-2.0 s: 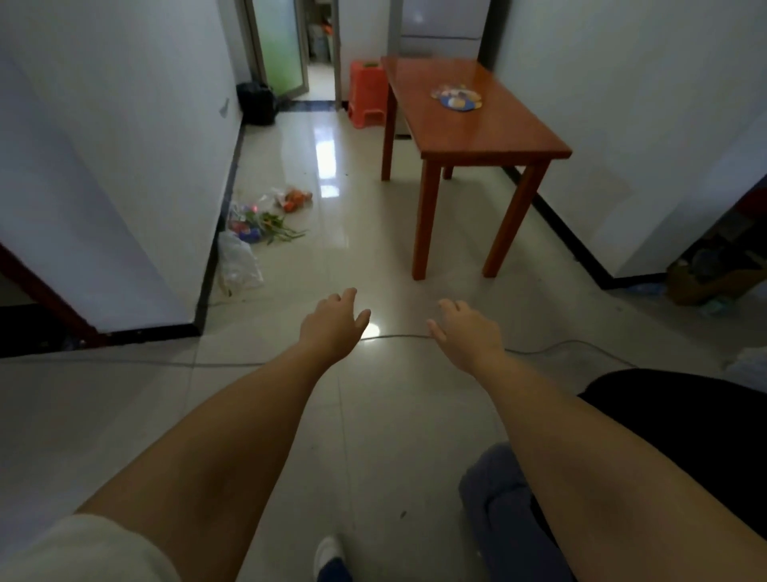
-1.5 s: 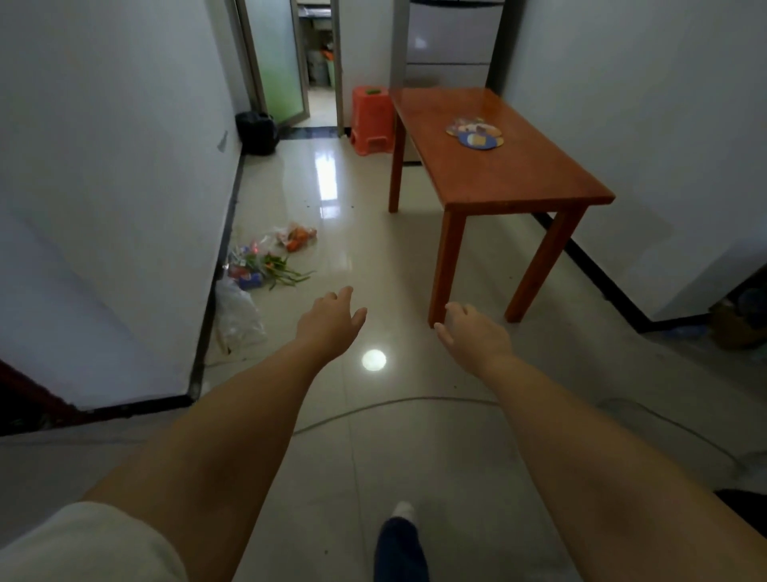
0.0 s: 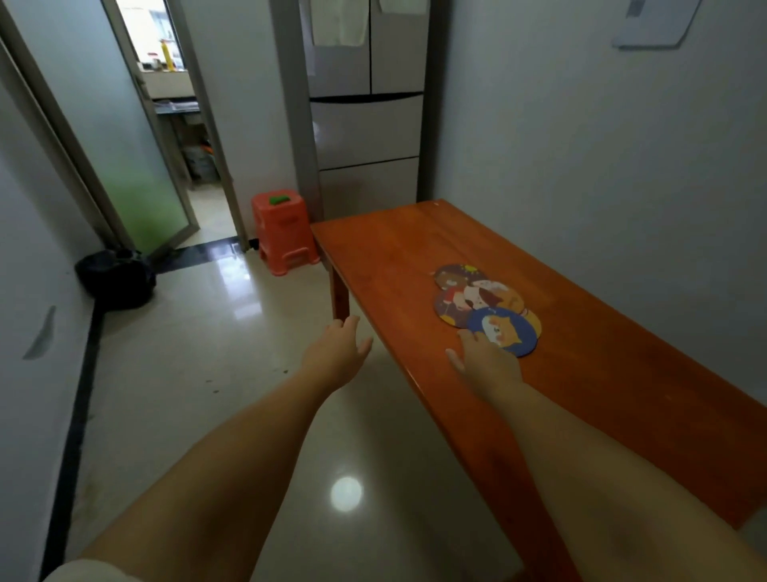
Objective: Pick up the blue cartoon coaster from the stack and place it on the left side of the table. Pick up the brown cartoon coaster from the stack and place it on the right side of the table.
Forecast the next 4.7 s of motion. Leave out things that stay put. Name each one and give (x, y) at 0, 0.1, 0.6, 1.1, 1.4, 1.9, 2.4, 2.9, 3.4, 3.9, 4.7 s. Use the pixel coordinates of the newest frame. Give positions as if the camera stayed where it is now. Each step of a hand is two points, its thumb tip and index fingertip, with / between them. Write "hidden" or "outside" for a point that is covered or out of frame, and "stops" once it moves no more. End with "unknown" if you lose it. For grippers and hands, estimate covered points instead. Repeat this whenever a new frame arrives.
blue round coaster with dog cartoon: (502, 331) (502, 331) (502, 331) (502, 331) (499, 336) (494, 311) (414, 250) (355, 235) (359, 242) stops
left hand: (371, 334)/(354, 313) (374, 310)/(360, 292) (432, 260)/(429, 252) (484, 299)/(481, 300) (480, 311)/(481, 306) (472, 298)/(469, 290) (400, 243)/(396, 235) (349, 232)/(344, 224) (354, 238)/(353, 236) (391, 232)/(391, 231) (479, 280)/(472, 284)
right hand: (448, 346)/(461, 331) (445, 324)/(457, 309) (497, 295)/(519, 288) (530, 342)/(545, 344) (523, 346)/(536, 349) (526, 323)/(529, 322) (440, 261)/(443, 262) (378, 249)/(376, 244) (375, 253)/(380, 257) (412, 252)/(412, 261) (520, 316)/(509, 320)

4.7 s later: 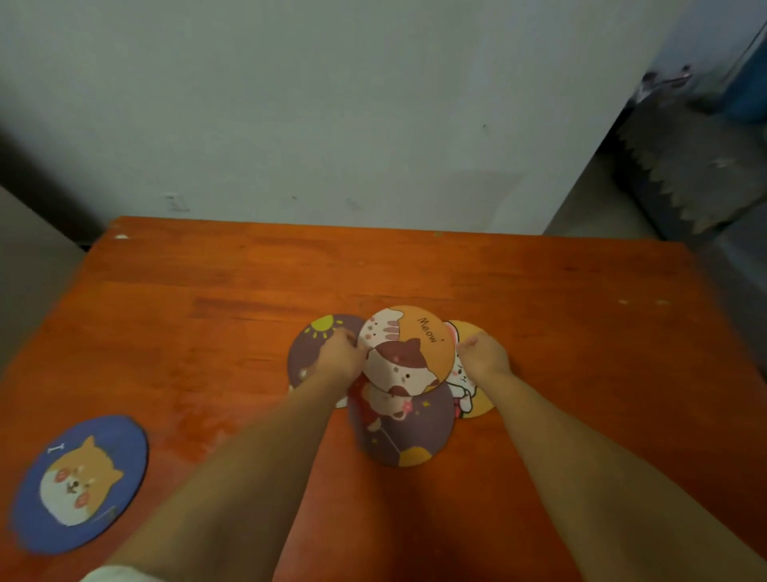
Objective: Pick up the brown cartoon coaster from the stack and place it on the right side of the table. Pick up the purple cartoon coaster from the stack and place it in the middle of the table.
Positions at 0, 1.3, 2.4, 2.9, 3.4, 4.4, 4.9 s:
orange-brown round coaster with cat cartoon: (406, 349) (581, 483) (631, 520) stops
purple round coaster with pink bear and balloon: (401, 420) (401, 420) (401, 420) (401, 420) (403, 410) outside outside
left hand: (365, 339)/(357, 347) (529, 475)/(528, 481) (469, 471)/(449, 460) (332, 403)/(328, 390) (358, 394)/(357, 406) outside outside
right hand: (459, 342)/(459, 363) (635, 457)/(633, 459) (624, 465)/(621, 430) (464, 409)/(470, 420) (449, 395)/(455, 406) outside outside

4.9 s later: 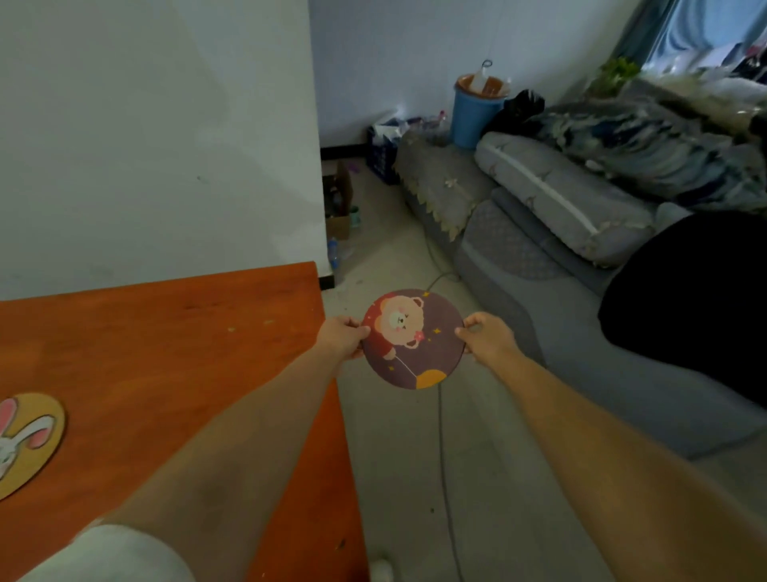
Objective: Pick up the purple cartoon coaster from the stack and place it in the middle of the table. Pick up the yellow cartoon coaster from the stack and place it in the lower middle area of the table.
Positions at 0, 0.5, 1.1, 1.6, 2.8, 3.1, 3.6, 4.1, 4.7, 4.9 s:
purple round coaster with pink bear and balloon: (412, 338) (364, 297) (261, 365) (273, 388) stops
yellow round coaster with rabbit cartoon: (17, 442) (17, 442) (17, 442) (17, 442) (17, 442) (17, 442) (17, 442) (17, 442) (16, 421) (78, 376)
left hand: (367, 328)/(366, 330) (324, 315)/(327, 317) (232, 409)/(237, 411) (265, 443)/(264, 443) (141, 238)/(142, 250) (100, 271)/(113, 289) outside/(24, 412) (38, 461)/(72, 473) (68, 434)/(58, 416) (120, 387)/(121, 378)
right hand: (456, 330)/(460, 331) (385, 276)/(391, 276) (264, 330)/(269, 327) (265, 359)/(267, 345) (144, 202)/(130, 204) (103, 230)/(91, 234) outside outside outside (15, 404)/(4, 405)

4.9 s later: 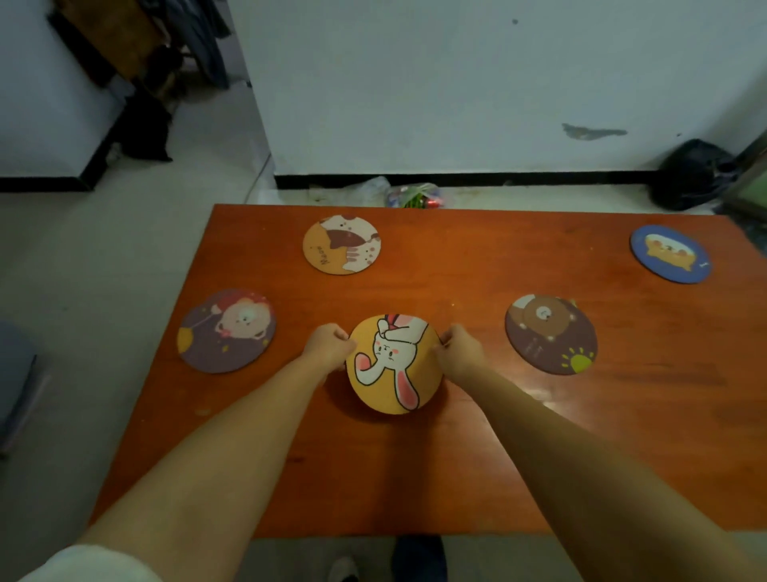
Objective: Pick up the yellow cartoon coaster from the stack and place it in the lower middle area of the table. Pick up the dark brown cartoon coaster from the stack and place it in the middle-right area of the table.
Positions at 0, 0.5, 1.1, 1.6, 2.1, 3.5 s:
yellow round coaster with rabbit cartoon: (394, 364) (335, 443) (332, 429) stops
dark brown round coaster with bear and sun: (551, 334) (551, 334) (551, 334) (551, 334) (549, 334) (766, 340)
left hand: (352, 340)/(349, 343) (290, 416)/(280, 421) (353, 360)/(341, 359) (502, 320)/(496, 319) (527, 320)/(496, 306) (707, 349)/(739, 370)
right hand: (435, 344)/(442, 344) (381, 420)/(390, 423) (446, 374)/(461, 369) (591, 330)/(602, 327) (577, 326)/(589, 321) outside

